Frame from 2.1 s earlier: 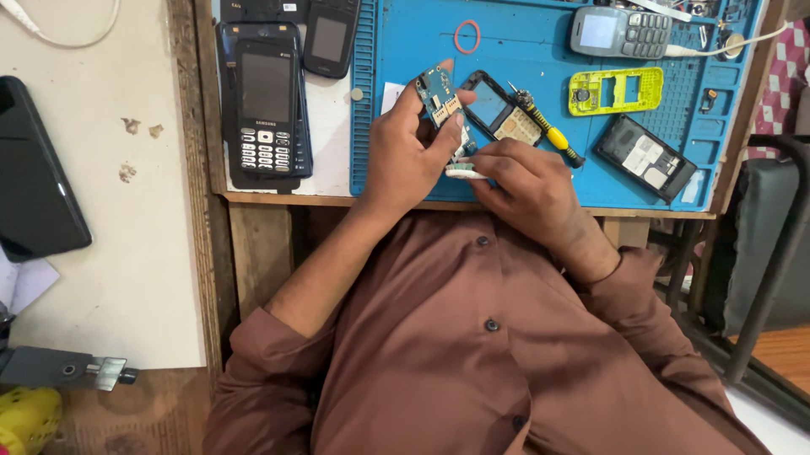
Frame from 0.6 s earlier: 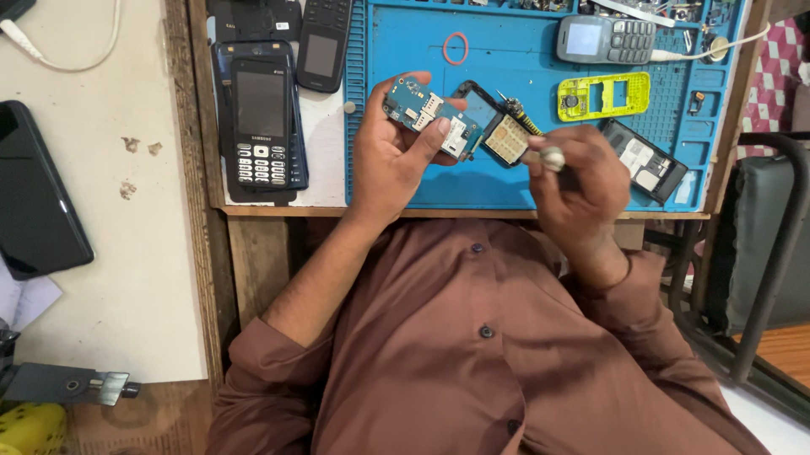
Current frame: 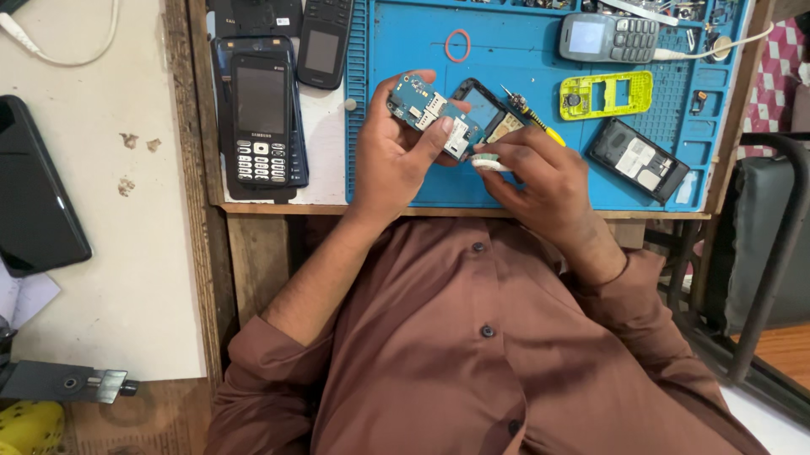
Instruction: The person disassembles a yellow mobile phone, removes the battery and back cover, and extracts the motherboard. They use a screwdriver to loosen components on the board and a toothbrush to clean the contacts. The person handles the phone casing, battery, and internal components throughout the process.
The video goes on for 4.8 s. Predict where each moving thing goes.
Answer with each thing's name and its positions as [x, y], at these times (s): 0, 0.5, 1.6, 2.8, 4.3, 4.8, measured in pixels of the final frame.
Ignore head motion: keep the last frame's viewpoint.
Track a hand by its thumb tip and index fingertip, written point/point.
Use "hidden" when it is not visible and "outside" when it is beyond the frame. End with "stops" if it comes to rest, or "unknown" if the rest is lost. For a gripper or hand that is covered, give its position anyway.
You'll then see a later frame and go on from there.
blue-green phone motherboard: [435, 116] [437, 115] [448, 134] [447, 128] [444, 116] [444, 117]
white and green toothbrush: [499, 166] [506, 170] [513, 160] [512, 161] [532, 139] [528, 141]
left hand: [447, 119]/[427, 75] [449, 120]/[428, 77] [459, 134]/[429, 139] [457, 128]/[440, 123] [456, 114]/[445, 105] [458, 113]/[446, 109]
right hand: [477, 167]/[483, 150] [488, 170]/[484, 143] [487, 151]/[498, 137] [486, 158]/[498, 138] [489, 131]/[510, 112] [490, 136]/[512, 121]

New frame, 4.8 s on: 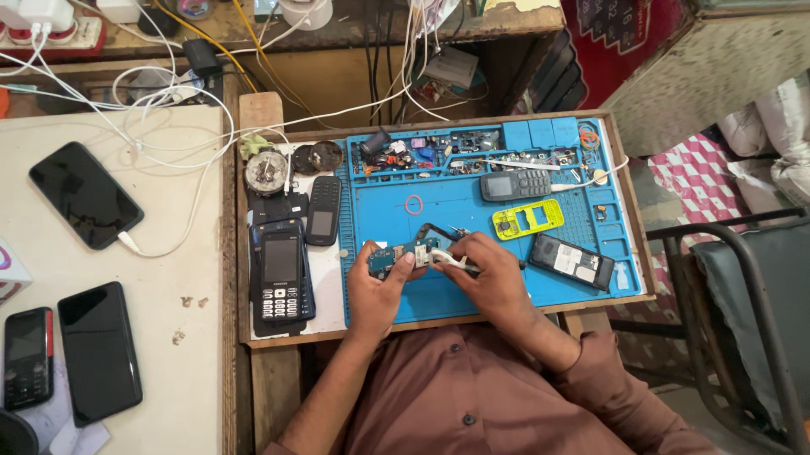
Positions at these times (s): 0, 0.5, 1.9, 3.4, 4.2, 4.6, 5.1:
white and green toothbrush: [461, 264] [459, 266] [462, 264] [461, 269] [464, 282] [467, 292] [464, 297]
left hand: [410, 254]/[404, 252] [411, 256]/[402, 261] [409, 256]/[403, 252] [409, 255]/[403, 250] [409, 258]/[390, 232] [412, 258]/[394, 232] [414, 258]/[400, 234]
right hand: [433, 265]/[446, 253] [435, 264]/[449, 254] [440, 271]/[455, 260] [439, 275]/[446, 264] [445, 279]/[438, 262] [464, 274]/[437, 277] [466, 278]/[435, 283]

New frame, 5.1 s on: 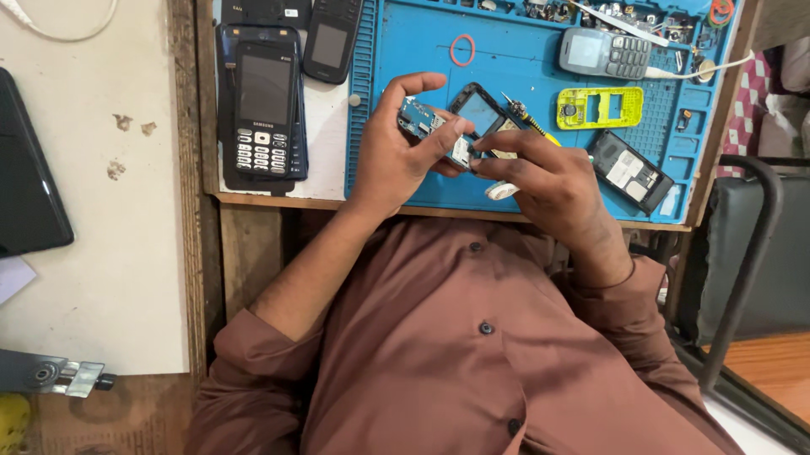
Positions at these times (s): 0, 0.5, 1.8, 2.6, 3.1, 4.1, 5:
blue-green phone motherboard: [437, 133] [436, 133] [438, 131] [443, 115] [445, 117] [442, 116] [434, 112]
white and green toothbrush: [510, 190] [511, 193] [503, 201] [508, 194] [503, 200] [519, 188] [533, 189]
left hand: [461, 122]/[442, 82] [460, 123]/[445, 88] [456, 119]/[446, 87] [456, 130]/[437, 53] [461, 134]/[448, 63] [455, 133]/[439, 61] [449, 127]/[431, 54]
right hand: [516, 167]/[480, 165] [514, 170]/[477, 171] [475, 184]/[479, 168] [487, 188]/[484, 165] [481, 187]/[482, 172] [489, 169]/[498, 151] [498, 190]/[477, 169]

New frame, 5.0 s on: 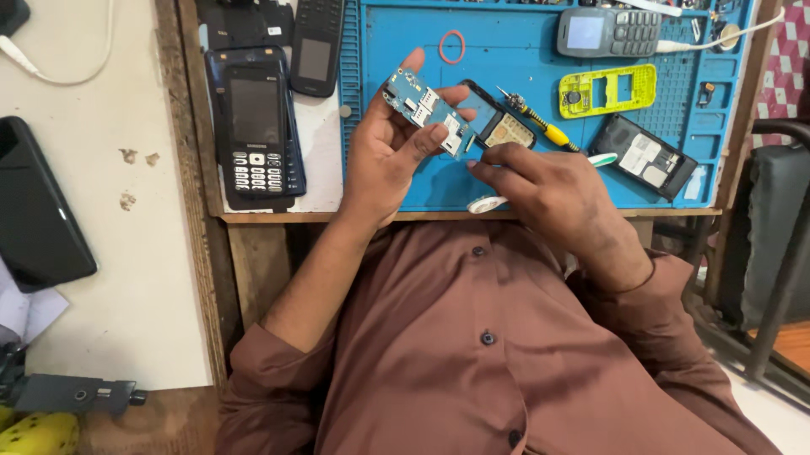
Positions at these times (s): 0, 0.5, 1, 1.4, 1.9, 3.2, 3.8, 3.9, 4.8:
blue-green phone motherboard: [428, 114] [420, 111] [426, 109] [428, 105] [417, 100] stops
white and green toothbrush: [538, 185] [542, 178] [622, 165] [526, 138] [489, 176] [503, 158] [504, 160] [505, 156] [516, 148]
left hand: [444, 129]/[421, 55] [434, 125]/[406, 53] [420, 109]/[417, 57] [422, 106]/[426, 60] [417, 104]/[417, 58] [413, 96]/[415, 70] [415, 97]/[417, 70] [415, 98]/[418, 71] [421, 103]/[417, 81]
right hand: [502, 188]/[477, 168] [536, 169]/[518, 143] [592, 176]/[595, 120] [519, 144]/[531, 117] [496, 189]/[460, 175] [518, 175]/[476, 149] [516, 174]/[474, 152] [519, 169]/[480, 146] [526, 167]/[488, 142]

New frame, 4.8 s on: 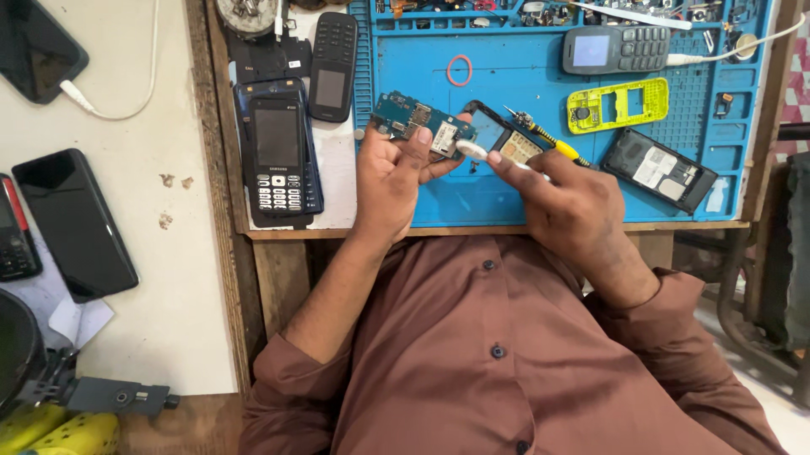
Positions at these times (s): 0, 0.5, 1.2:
white and green toothbrush: [516, 166] [520, 164] [502, 177]

